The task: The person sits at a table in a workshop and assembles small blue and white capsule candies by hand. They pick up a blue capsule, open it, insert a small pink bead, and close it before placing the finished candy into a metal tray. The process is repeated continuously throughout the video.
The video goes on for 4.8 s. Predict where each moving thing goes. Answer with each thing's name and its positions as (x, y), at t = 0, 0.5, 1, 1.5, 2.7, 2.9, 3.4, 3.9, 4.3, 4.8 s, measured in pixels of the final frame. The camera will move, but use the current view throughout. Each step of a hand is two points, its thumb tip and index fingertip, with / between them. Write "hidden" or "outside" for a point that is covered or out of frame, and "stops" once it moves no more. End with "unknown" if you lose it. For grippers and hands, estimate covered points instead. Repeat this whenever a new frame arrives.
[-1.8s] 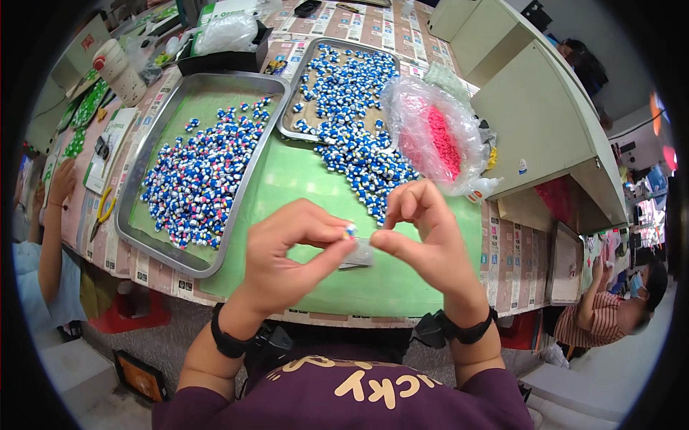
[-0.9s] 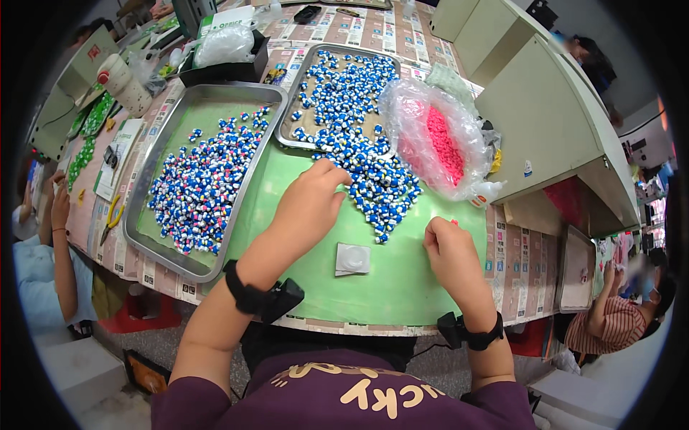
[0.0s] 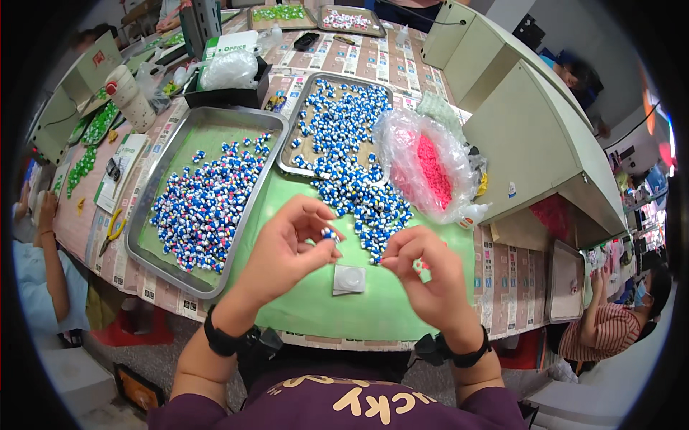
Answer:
blue and white capsule: (331, 234) (317, 240) (303, 245) (290, 250) (331, 251) (325, 256) (337, 258) (343, 267) (205, 219) hidden
small pink bead: hidden hidden hidden (363, 261) (371, 268) (378, 264) (345, 268) hidden hidden hidden
left hand: (333, 245)/(334, 238) (341, 270)/(349, 269) (353, 269)/(356, 266) (314, 254)/(316, 235) (315, 248)/(329, 238) (315, 247)/(326, 237) (335, 269)/(334, 250) (343, 280)/(341, 267) (208, 222)/(202, 218) (322, 223)/(323, 213)
right hand: (392, 267)/(396, 264) (359, 270)/(370, 266) (367, 268)/(390, 255) (373, 263)/(384, 259) (377, 268)/(408, 269) (382, 266)/(413, 269) (354, 269)/(377, 276) (348, 274)/(376, 270) (438, 260)/(447, 261) (421, 275)/(426, 273)

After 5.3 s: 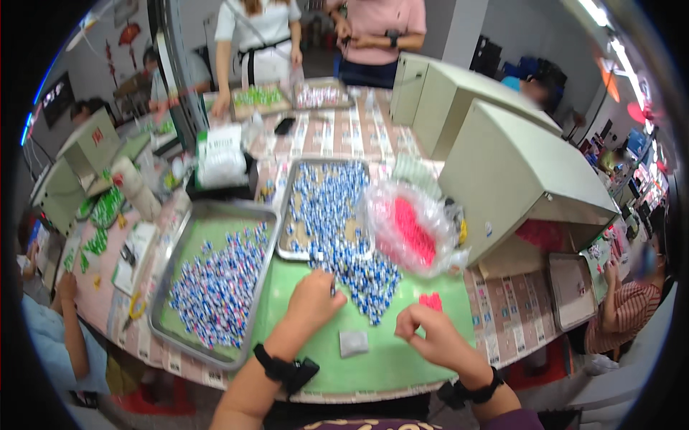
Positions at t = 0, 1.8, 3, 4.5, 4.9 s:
blue and white capsule: (333, 289) hidden hidden (334, 307) (338, 311)
left hand: (335, 293)/(326, 288) (379, 341)/(382, 333) (337, 347)/(338, 338) (332, 320)/(327, 300) (339, 326)/(333, 310)
right hand: (403, 332)/(408, 330) (390, 339)/(406, 336) (357, 343)/(370, 344) (344, 313)/(360, 317) (343, 318)/(360, 317)

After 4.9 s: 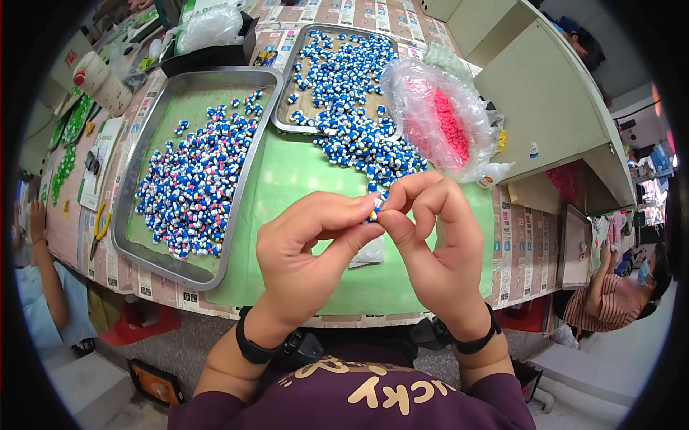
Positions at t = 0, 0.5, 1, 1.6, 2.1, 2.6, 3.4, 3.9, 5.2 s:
blue and white capsule: (376, 209) (225, 202) hidden hidden hidden hidden hidden hidden hidden
blue and white capsule: hidden hidden hidden hidden hidden (292, 199) hidden hidden (357, 208)
left hand: (373, 230)/(369, 205) (227, 211)/(218, 201) (234, 186)/(226, 164) (360, 176)/(364, 168) (340, 181)/(351, 174) (301, 208)/(305, 189) (326, 201)/(334, 187) (379, 228)/(385, 221) (361, 217)/(372, 206)
right hand: (383, 221)/(412, 222) (453, 212)/(473, 206) (446, 223)/(447, 221) (435, 224)/(434, 222) (429, 222)/(431, 211) (430, 221)/(430, 211) (424, 230)/(426, 223) (421, 239)/(432, 240) (410, 238)/(416, 235)

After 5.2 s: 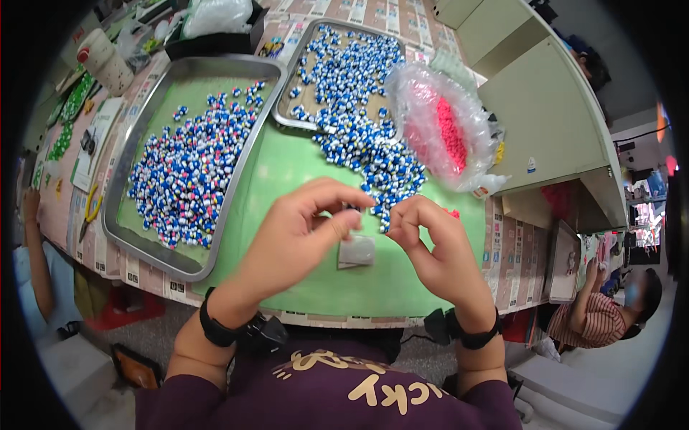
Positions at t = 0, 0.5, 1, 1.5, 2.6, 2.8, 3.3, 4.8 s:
blue and white capsule: (351, 211) (332, 198) (373, 205) (375, 210) hidden hidden hidden hidden
left hand: (355, 220)/(366, 209) (330, 209)/(334, 183) (363, 222)/(356, 198) (368, 231)/(364, 211) (364, 160)/(373, 132) (351, 161)/(362, 143) (319, 201)/(329, 179) (397, 249)/(399, 251)
right hand: (401, 244)/(408, 242) (388, 244)/(386, 241) (390, 220)/(422, 229) (381, 220)/(407, 230) (453, 220)/(450, 212) (451, 222)/(445, 216) (441, 237)/(445, 234) (414, 255)/(428, 255)

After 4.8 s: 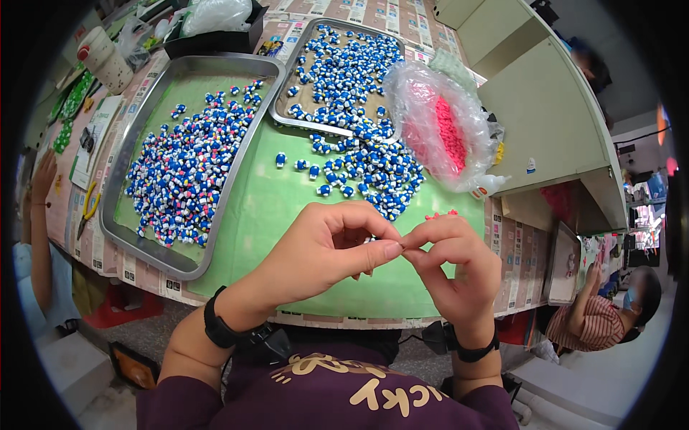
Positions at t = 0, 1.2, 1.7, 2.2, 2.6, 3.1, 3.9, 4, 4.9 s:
blue and white capsule: hidden (320, 216) (349, 229) (356, 242) (220, 196) hidden hidden hidden hidden
blue and white capsule: (281, 160) (281, 160) (281, 160) (281, 160) (281, 160) (281, 160) (311, 186) hidden hidden
left hand: (392, 249)/(395, 251) (325, 226)/(327, 208) (351, 247)/(337, 220) (356, 262)/(343, 246) (226, 199)/(214, 194) (286, 170)/(284, 154) (311, 190)/(318, 180) (316, 199)/(325, 187) (390, 246)/(404, 234)
right hand: (410, 255)/(424, 255) (379, 242)/(398, 235) (373, 235)/(414, 240) (365, 246)/(411, 234) (457, 217)/(476, 219) (428, 226)/(433, 224) (431, 233)/(434, 230) (430, 232)/(432, 229) (413, 253)/(434, 255)

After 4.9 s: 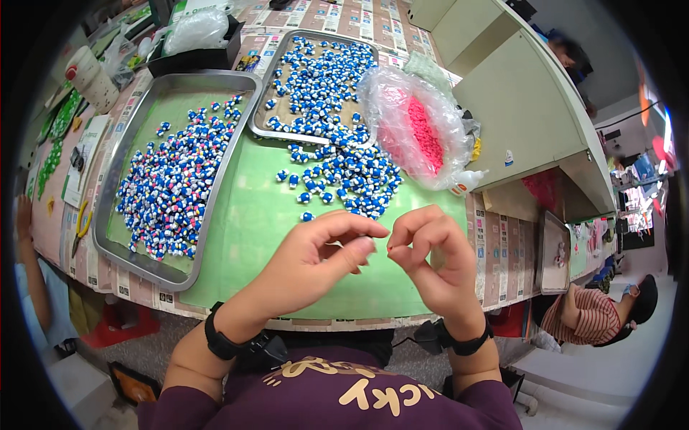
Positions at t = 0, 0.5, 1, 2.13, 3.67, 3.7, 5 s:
small pink bead: hidden hidden (370, 245) (361, 233) hidden hidden hidden
left hand: (367, 246)/(381, 233) (366, 254)/(370, 258) (321, 226)/(332, 217) (342, 240)/(335, 213) (303, 221)/(305, 210) (304, 224)/(306, 213) (332, 297)/(334, 300)
right hand: (391, 252)/(411, 252) (378, 261)/(397, 264) (383, 251)/(391, 250) (368, 233)/(394, 242) (409, 213)/(409, 213) (409, 212)/(409, 213) (345, 321)/(366, 330)

